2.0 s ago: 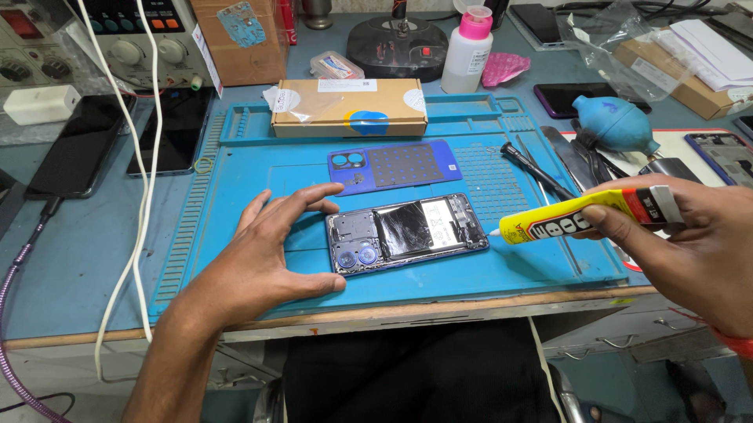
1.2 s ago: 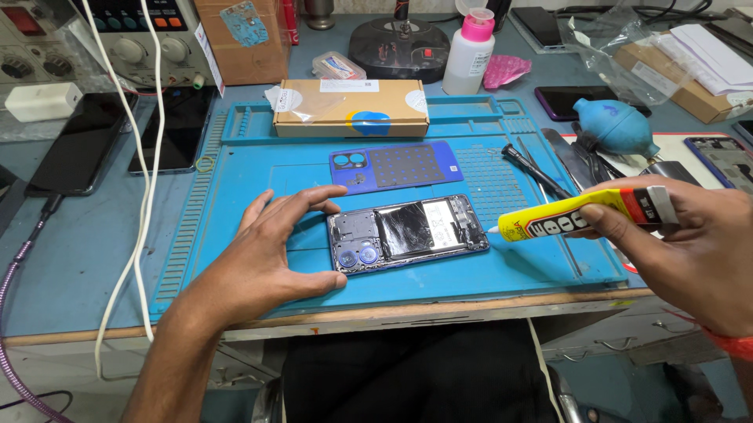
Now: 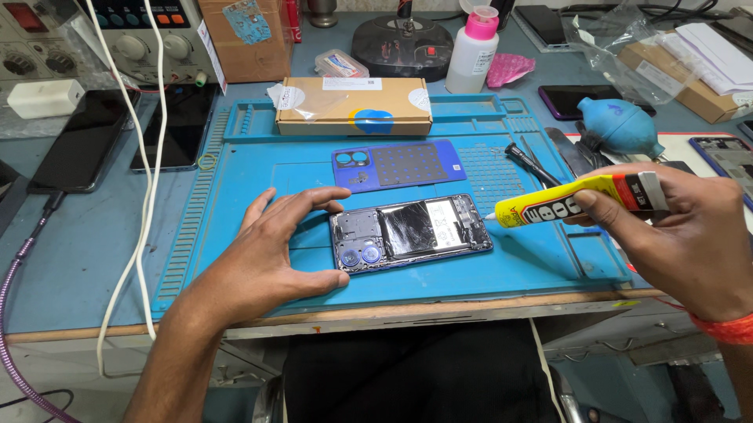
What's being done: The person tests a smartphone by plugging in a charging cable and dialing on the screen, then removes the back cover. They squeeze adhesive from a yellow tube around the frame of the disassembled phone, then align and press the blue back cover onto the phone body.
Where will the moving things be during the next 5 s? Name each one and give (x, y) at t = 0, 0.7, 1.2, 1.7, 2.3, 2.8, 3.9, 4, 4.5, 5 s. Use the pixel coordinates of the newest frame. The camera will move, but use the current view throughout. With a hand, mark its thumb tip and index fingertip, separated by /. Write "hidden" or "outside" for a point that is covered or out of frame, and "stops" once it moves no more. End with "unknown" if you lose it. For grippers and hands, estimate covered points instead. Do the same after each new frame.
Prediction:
yellow adhesive tube: (578, 201) (571, 196) (574, 207) (570, 201) (569, 203) (565, 196) (556, 184) (556, 183) (554, 178) (551, 176)
left hand: (346, 287)/(346, 192) (344, 286)/(344, 198) (345, 287)/(343, 203) (347, 285)/(333, 203) (351, 273)/(313, 181) (354, 273)/(310, 183) (353, 274)/(312, 187) stops
right hand: (587, 201)/(584, 176) (580, 194)/(579, 170) (584, 205)/(585, 177) (575, 202)/(580, 173) (575, 202)/(579, 175) (572, 195)/(578, 170) (561, 183)/(565, 160) (560, 181)/(565, 158) (557, 177)/(562, 155) (555, 175)/(560, 153)

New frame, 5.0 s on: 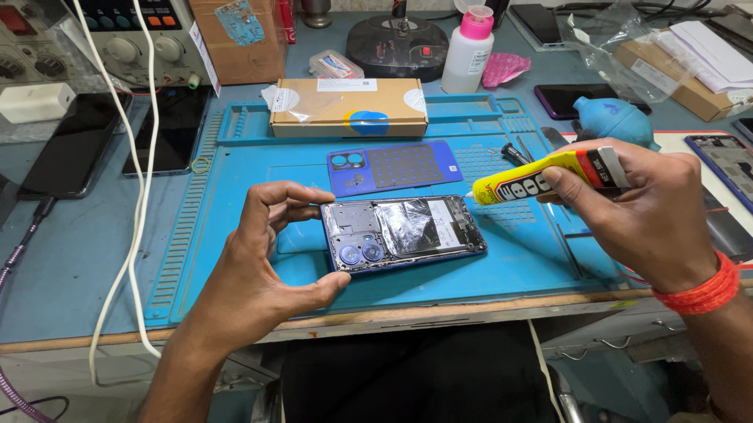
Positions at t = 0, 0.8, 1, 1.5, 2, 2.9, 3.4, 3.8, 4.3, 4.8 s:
yellow adhesive tube: (548, 177) (556, 181) (556, 176) (565, 170) (566, 168) (570, 169) (561, 167) (557, 167) (554, 166) (551, 167)
left hand: (349, 281)/(310, 194) (348, 283)/(312, 195) (347, 288)/(313, 199) (345, 284)/(311, 186) (346, 284)/(316, 189) (346, 285)/(319, 193) (348, 285)/(321, 196) (347, 285)/(322, 196) stops
right hand: (552, 177)/(557, 154) (561, 180)/(566, 156) (560, 175)/(567, 152) (571, 167)/(576, 144) (571, 165)/(578, 141) (575, 166)/(580, 144) (567, 164)/(571, 138) (562, 164)/(567, 137) (559, 164)/(566, 138) (556, 165)/(560, 141)

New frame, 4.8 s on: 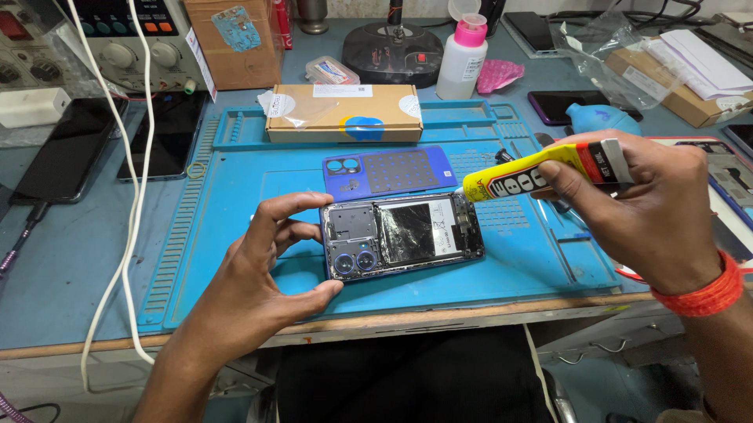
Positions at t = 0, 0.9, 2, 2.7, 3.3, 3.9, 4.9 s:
yellow adhesive tube: (542, 172) (528, 173) (522, 170) (529, 169) (515, 168) (510, 168) (502, 165)
right hand: (547, 169)/(551, 146) (532, 168)/(536, 145) (525, 170)/(529, 145) (533, 164)/(538, 142) (518, 168)/(524, 143) (512, 168)/(518, 143) (503, 165)/(511, 142)

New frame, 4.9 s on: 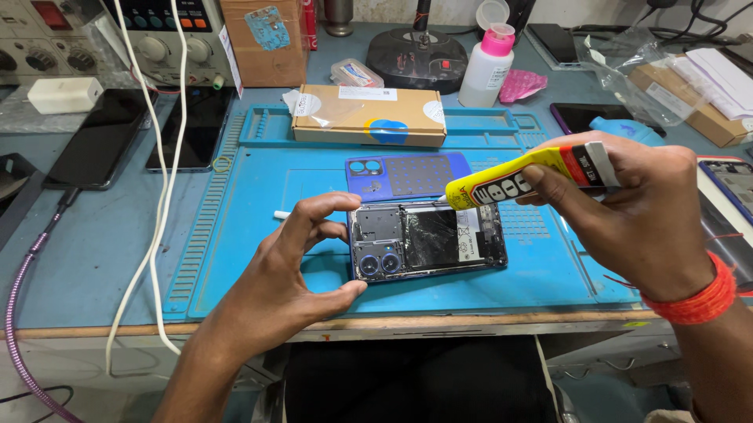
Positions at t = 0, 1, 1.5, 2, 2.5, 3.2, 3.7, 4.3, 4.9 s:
yellow adhesive tube: (528, 176) (524, 175) (512, 175) (514, 173) (509, 173) (507, 172) (498, 172) (490, 171) (485, 171)
right hand: (530, 176)/(538, 154) (525, 174)/(530, 153) (515, 172)/(522, 149) (515, 171)/(519, 149) (509, 172)/(515, 148) (506, 171)/(511, 148) (497, 170)/(506, 145) (490, 167)/(500, 143) (484, 169)/(492, 144)

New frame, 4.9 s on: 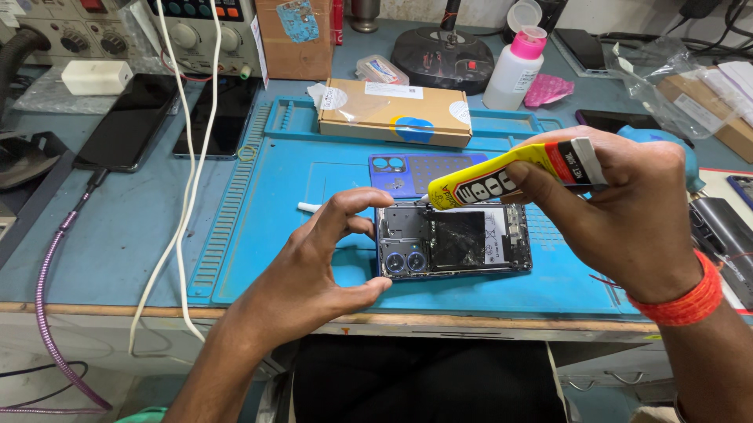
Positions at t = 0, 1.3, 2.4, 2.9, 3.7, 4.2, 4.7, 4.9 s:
yellow adhesive tube: (513, 174) (502, 174) (493, 171) (487, 171) (479, 170) (476, 174) (475, 179) (475, 182)
left hand: (389, 289)/(386, 203) (389, 288)/(371, 186) stops
right hand: (512, 172)/(522, 147) (502, 172)/(509, 147) (494, 167)/(503, 141) (486, 166)/(496, 144) (478, 167)/(492, 143) (476, 171)/(482, 147) (476, 176)/(482, 148) (476, 180)/(481, 150)

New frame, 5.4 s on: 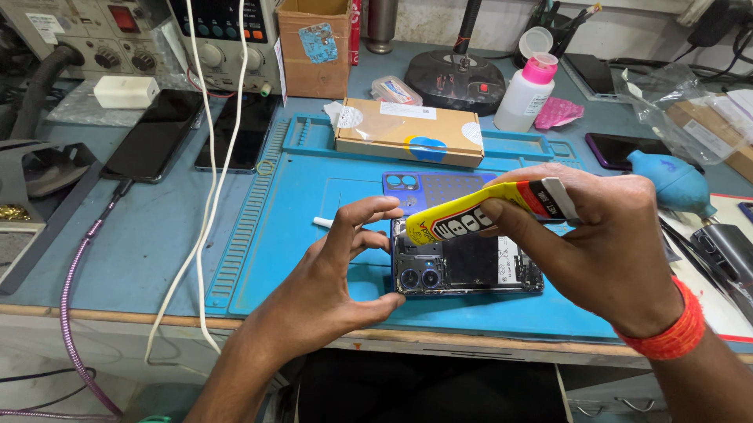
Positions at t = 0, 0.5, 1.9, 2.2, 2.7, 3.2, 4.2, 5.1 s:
yellow adhesive tube: (489, 210) (490, 217) (492, 237) (493, 244) (495, 248) (497, 246) (512, 242) (530, 244)
right hand: (489, 211)/(496, 181) (491, 216)/(499, 187) (495, 235)/(502, 203) (498, 243)/(500, 209) (499, 247)/(499, 213) (501, 244)/(503, 211) (517, 242)/(521, 209) (535, 244)/(540, 210)

